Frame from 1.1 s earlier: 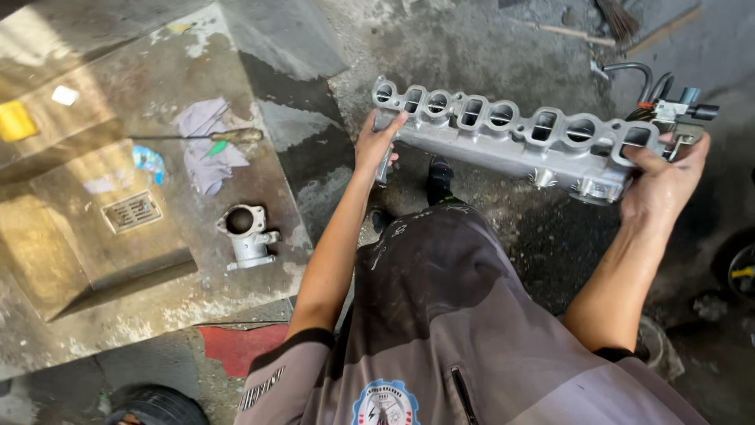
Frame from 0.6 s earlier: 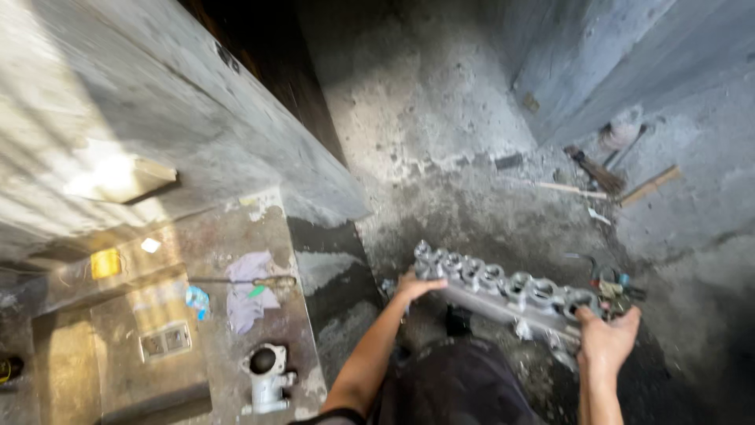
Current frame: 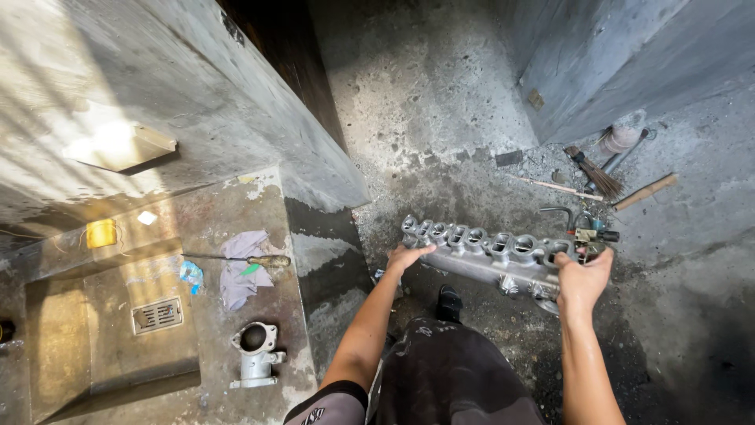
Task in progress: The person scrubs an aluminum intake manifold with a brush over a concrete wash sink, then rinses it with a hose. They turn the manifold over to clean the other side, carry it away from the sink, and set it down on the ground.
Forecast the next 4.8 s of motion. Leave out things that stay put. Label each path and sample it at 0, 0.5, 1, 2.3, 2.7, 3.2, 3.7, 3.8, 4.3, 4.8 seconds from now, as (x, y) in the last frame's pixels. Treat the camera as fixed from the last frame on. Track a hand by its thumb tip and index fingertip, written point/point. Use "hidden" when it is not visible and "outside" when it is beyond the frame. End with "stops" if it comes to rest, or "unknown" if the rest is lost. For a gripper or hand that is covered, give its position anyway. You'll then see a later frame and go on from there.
aluminum intake manifold: (495, 259) (512, 253) (515, 262) (505, 255) (508, 253) (509, 255) (508, 254) (508, 254) (506, 257) (502, 260)
left hand: (441, 244)/(401, 241) (459, 243)/(430, 238) (467, 247)/(441, 243) (450, 238)/(416, 238) (457, 242)/(416, 238) (461, 241)/(420, 237) (460, 240)/(416, 238) (459, 240)/(415, 238) (456, 242)/(413, 240) (448, 243)/(409, 246)
right hand: (558, 257)/(582, 248) (568, 236)/(604, 220) (572, 241)/(600, 224) (563, 243)/(587, 232) (565, 240)/(589, 232) (568, 242)/(592, 237) (569, 243)/(592, 231) (568, 242)/(591, 230) (565, 244)/(586, 234) (560, 247)/(582, 237)

